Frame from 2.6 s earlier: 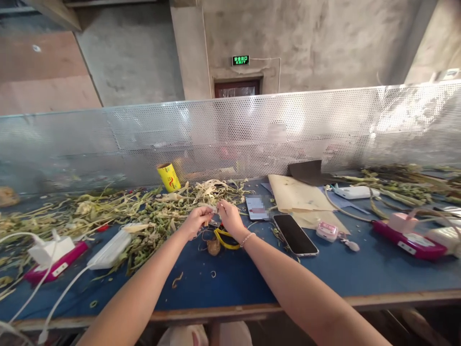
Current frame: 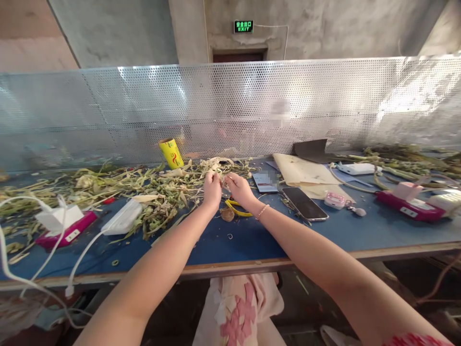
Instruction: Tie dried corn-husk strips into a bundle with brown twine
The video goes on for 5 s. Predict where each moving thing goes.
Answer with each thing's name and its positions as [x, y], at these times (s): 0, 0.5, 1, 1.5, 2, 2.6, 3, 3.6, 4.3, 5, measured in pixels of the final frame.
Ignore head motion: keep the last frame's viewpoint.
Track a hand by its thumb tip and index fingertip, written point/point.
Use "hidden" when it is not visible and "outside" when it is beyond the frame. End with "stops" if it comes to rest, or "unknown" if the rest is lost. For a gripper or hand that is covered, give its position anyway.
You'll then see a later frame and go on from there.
small bundle of dried corn-husk strips: [223, 180] [220, 180] [224, 180] [227, 178] [234, 178] [235, 183] [232, 180] stops
left hand: [219, 171]/[220, 179] [213, 171]/[215, 175] [219, 170]/[218, 177] [222, 170]/[220, 177] [231, 178]/[230, 179] [235, 184]/[233, 187] [229, 180]/[222, 182] [229, 180]/[225, 180] [233, 185]/[228, 186] [229, 179]/[224, 181]
right hand: [226, 178]/[229, 186] [227, 179]/[225, 186] [231, 173]/[234, 182] [234, 172]/[235, 181] [235, 170]/[240, 179] [231, 179]/[236, 183] [235, 172]/[234, 170] [229, 184]/[226, 185] [229, 177]/[234, 181] [232, 175]/[232, 178]

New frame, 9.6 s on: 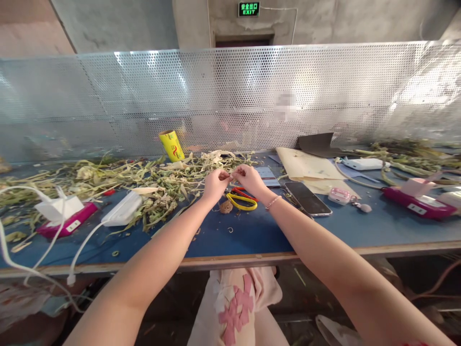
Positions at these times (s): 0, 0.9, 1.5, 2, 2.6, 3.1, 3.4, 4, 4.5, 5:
left hand: [235, 178]/[229, 178] [233, 177]/[232, 175] [235, 178]/[233, 177] [232, 175]/[230, 176] [234, 176]/[232, 175] [240, 178]/[237, 178] [241, 182]/[239, 181] [240, 177]/[235, 178] [236, 178]/[227, 173] [239, 180]/[236, 171]
right hand: [233, 175]/[234, 178] [234, 174]/[235, 177] [232, 175]/[239, 176] [234, 167]/[237, 169] [237, 163]/[243, 174] [239, 163]/[245, 174] [245, 159]/[250, 171] [238, 164]/[244, 173] stops

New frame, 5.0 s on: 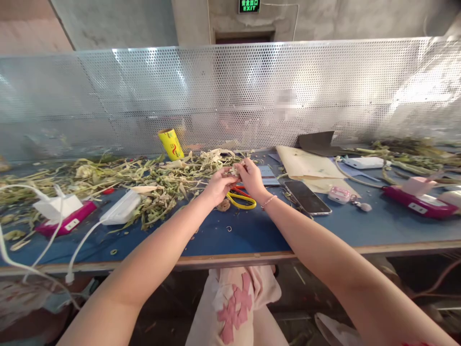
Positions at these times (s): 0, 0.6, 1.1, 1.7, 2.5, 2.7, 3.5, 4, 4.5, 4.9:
left hand: [238, 179]/[234, 170] [230, 167]/[228, 171] [226, 166]/[221, 171] [228, 161]/[224, 169] [226, 164]/[221, 168] [224, 161]/[219, 165] [223, 161]/[219, 167] [220, 160]/[218, 165] [221, 158]/[221, 165] [227, 161]/[225, 169]

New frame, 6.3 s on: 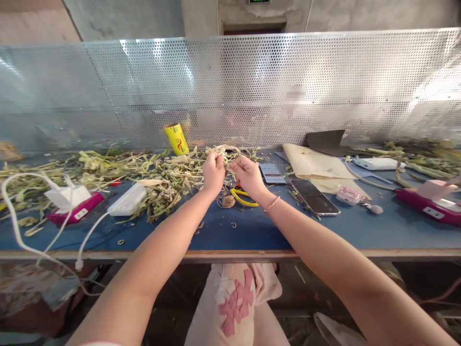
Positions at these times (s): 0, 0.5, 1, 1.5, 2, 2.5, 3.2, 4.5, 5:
left hand: [224, 152]/[219, 163] [223, 154]/[219, 164] [233, 155]/[230, 158] [234, 160]/[230, 159] [225, 161]/[224, 164] [223, 161]/[221, 165] [231, 160]/[231, 165] [226, 170]/[233, 173] [231, 168]/[234, 165]
right hand: [230, 164]/[235, 172] [228, 169]/[234, 175] [241, 160]/[242, 164] [236, 168]/[235, 171] [232, 172]/[230, 175] [228, 174]/[228, 177] [235, 170]/[235, 171] [239, 173]/[237, 176] [243, 167]/[240, 167]

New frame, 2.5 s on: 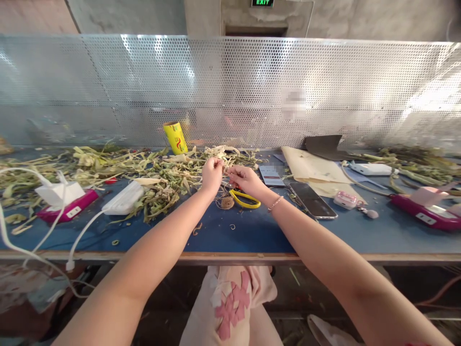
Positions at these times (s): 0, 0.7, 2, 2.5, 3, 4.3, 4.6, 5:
left hand: [223, 161]/[221, 165] [232, 161]/[231, 166] [226, 171]/[233, 174] [231, 169]/[234, 166] [230, 163]/[228, 165] unknown
right hand: [228, 175]/[228, 177] [235, 171]/[235, 172] [239, 174]/[237, 177] [243, 168]/[239, 168] [240, 169]/[234, 170] [236, 165]/[240, 170] [233, 166]/[237, 172] [236, 163]/[240, 169]

